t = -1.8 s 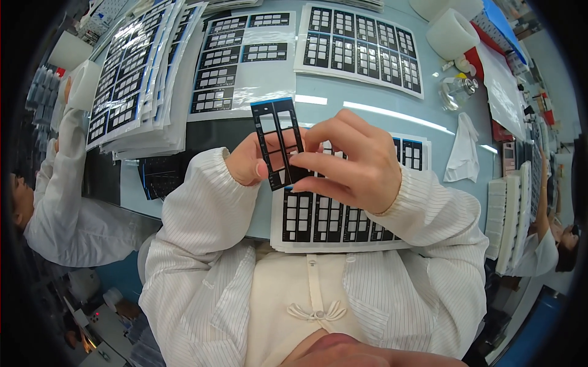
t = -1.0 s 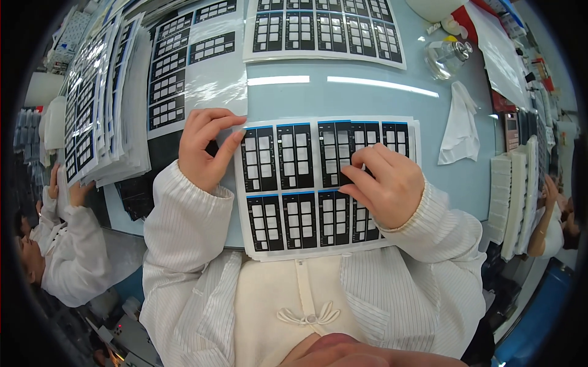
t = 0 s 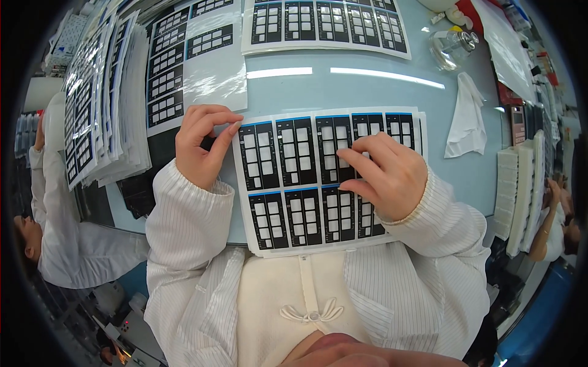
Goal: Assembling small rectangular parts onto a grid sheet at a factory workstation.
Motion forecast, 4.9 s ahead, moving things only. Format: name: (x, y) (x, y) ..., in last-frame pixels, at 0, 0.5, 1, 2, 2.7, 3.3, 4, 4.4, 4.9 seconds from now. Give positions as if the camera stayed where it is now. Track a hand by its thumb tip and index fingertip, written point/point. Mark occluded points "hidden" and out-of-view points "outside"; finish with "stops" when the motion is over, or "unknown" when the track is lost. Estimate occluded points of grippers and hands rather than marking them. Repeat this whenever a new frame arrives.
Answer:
black windowed panel with blue stripe: (334, 150) (334, 150) (333, 147) (337, 147) (338, 146) (330, 149) (324, 151) (327, 145) (326, 122)
white sheet of black panels: (328, 184) (328, 184) (328, 184) (334, 181) (334, 181) (326, 186) (321, 189) (326, 180) (333, 160)
left hand: (234, 126)/(238, 119) (234, 126)/(238, 120) (233, 124)/(236, 119) (245, 197)/(246, 192) (228, 189)/(228, 197) (212, 197)/(211, 207) (207, 202)/(202, 211) (227, 195)/(219, 204) (233, 185)/(228, 192)
right hand: (353, 188)/(350, 154) (352, 176)/(348, 125) (400, 141)/(409, 104) (428, 175)/(424, 164) (437, 182)/(439, 195) (436, 185)/(439, 196) (435, 184)/(438, 196) (424, 172)/(417, 167) (428, 144)/(418, 124)

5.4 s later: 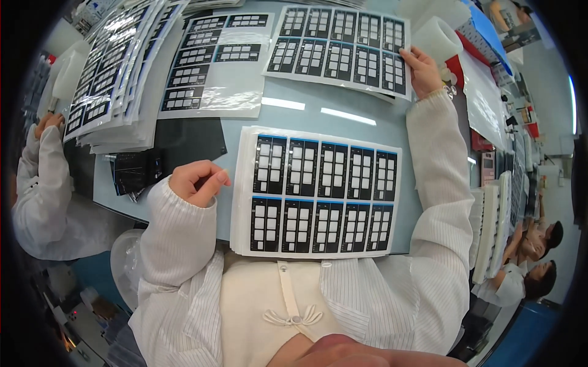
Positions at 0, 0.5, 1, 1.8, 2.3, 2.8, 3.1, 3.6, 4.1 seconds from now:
clear protective plastic film: (326, 196) (326, 196) (326, 196) (316, 202) (315, 199) (319, 188) (323, 189) (379, 232) (425, 272)
white sheet of black panels: (326, 199) (326, 199) (326, 199) (326, 199) (326, 199) (318, 194) (323, 191) (313, 190) (308, 176)
left hand: (224, 176)/(223, 185) (223, 174)/(223, 184) (246, 158)/(244, 138) (258, 154)/(254, 143) (262, 123)/(256, 135) (251, 122)/(243, 129) (250, 120)/(243, 127) (247, 116)/(235, 125) (242, 112)/(229, 121)
right hand: (402, 50)/(395, 44) (392, 48)/(390, 44) (385, 63)/(399, 57) (276, 138)/(265, 133) (282, 144)/(282, 145) (333, 213)/(332, 210) (370, 243)/(369, 245) (440, 251)/(434, 255) (478, 290)/(475, 288)

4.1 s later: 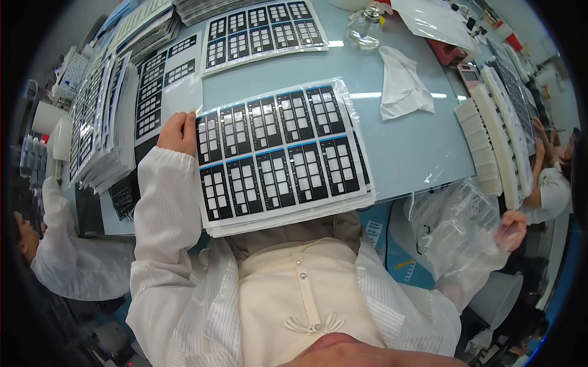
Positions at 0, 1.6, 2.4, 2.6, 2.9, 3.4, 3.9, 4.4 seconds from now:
white sheet of black panels: (271, 150) (274, 152) (279, 159) (278, 162) (279, 163) (285, 167) (282, 168) (276, 165)
left hand: (192, 113)/(188, 126) (132, 321)/(129, 323) (194, 142)/(186, 151) (191, 153)/(185, 158) (192, 152)/(187, 165) (197, 157)/(191, 168) (192, 158)/(187, 170) (184, 159)/(181, 170)
right hand: (519, 223)/(515, 222) (360, 70)/(348, 51) (347, 83)/(342, 81) (347, 86)/(342, 83) (353, 86)/(348, 82) (352, 89)/(351, 88) (356, 122)/(359, 127) (355, 117)/(362, 123)

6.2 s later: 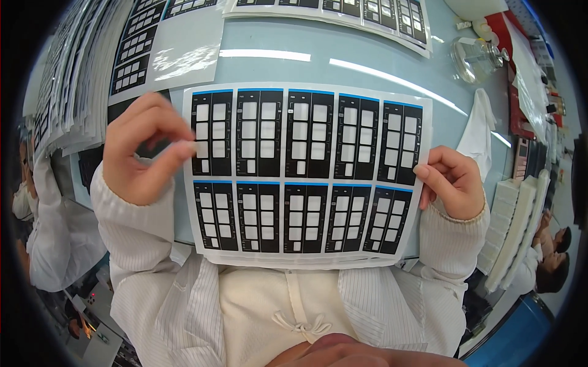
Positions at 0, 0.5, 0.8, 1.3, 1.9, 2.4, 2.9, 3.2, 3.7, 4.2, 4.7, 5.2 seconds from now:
white sheet of black panels: (307, 181) (308, 177) (307, 176) (306, 176) (311, 174) (317, 167) (310, 187) (307, 190) (317, 199) (315, 202) (316, 209) (315, 210)
black windowed panel with blue stripe: (309, 133) (311, 136) (311, 136) (310, 131) (97, 173) stops
black windowed panel with blue stripe: (356, 137) (355, 134) (357, 135) (357, 131) (357, 133) (361, 126) (357, 143) (362, 150) (387, 159) (386, 161) (388, 167) (386, 167)
left hand: (189, 149)/(176, 139) (289, 178)/(334, 87) (290, 169)/(336, 97) (288, 171)/(298, 91) (133, 209)/(85, 185) (84, 187)/(77, 186) (189, 178)/(181, 185) (187, 172)/(178, 180) (180, 188)/(173, 190) (179, 194)/(172, 195) (174, 198)/(167, 197) (170, 194)/(164, 196)
right hand: (422, 169)/(419, 169) (422, 163)/(417, 165) (423, 163)/(416, 164) (421, 160)/(414, 160) (421, 158)/(416, 158) (424, 151)/(419, 155) (425, 158)/(420, 159) (426, 177)/(424, 177) (443, 201)/(441, 201) (440, 207)/(438, 204) (439, 212)/(439, 209) (438, 218)/(436, 213)

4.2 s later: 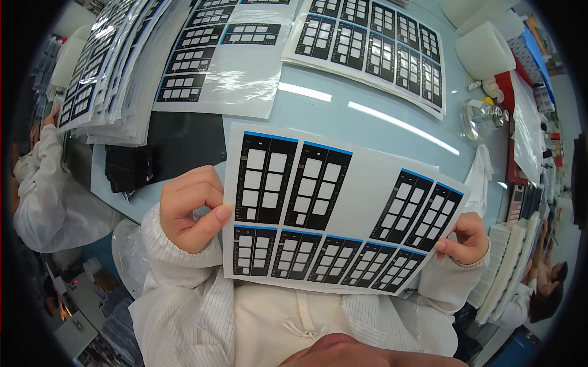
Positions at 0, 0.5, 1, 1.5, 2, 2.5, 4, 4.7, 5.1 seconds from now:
white sheet of black panels: (344, 234) (345, 239) (344, 240) (343, 239) (338, 228) (337, 230) (336, 213) (331, 210) (339, 206)
black windowed panel with blue stripe: (401, 206) (401, 210) (398, 210) (396, 209) (378, 200) (377, 202) (377, 186) (386, 177) (246, 164)
left hand: (228, 212)/(218, 212) (224, 214)/(214, 212) (219, 210)/(209, 210) (219, 209)/(210, 211) (228, 197)/(216, 201) (227, 198)/(211, 203) (356, 212)/(396, 161) (369, 206)/(391, 146) (230, 195)/(202, 122)
right hand: (439, 245)/(437, 243) (438, 249)/(438, 247) (437, 254)/(435, 250) (435, 253)/(436, 251) (422, 238)/(423, 239) (418, 239)/(423, 242) (419, 212)/(420, 217) (420, 206)/(421, 212) (424, 203)/(427, 212)

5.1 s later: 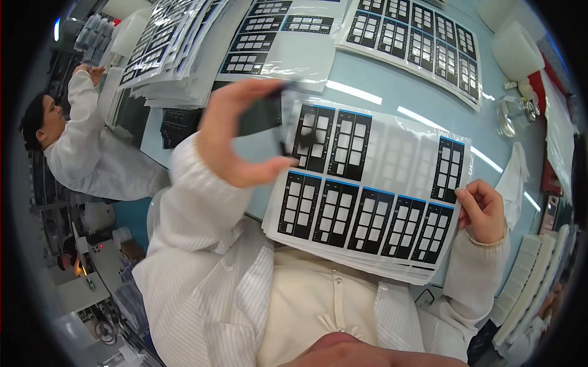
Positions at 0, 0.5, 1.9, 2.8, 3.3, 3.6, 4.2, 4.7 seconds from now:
black windowed panel with blue stripe: (299, 124) (186, 128) stops
left hand: (280, 151)/(265, 79) (168, 127)/(139, 124) (278, 170)/(266, 179) (276, 172)/(265, 182) (269, 173)/(260, 183) (266, 172)/(256, 181) (266, 166)/(257, 177) (273, 157)/(267, 171)
right hand: (461, 190)/(463, 200) (464, 189)/(467, 199) (472, 225)/(474, 235) (474, 228)/(478, 238) (470, 231)/(473, 240) (469, 231)/(471, 240) (476, 218)/(474, 228) (485, 207)/(483, 220)

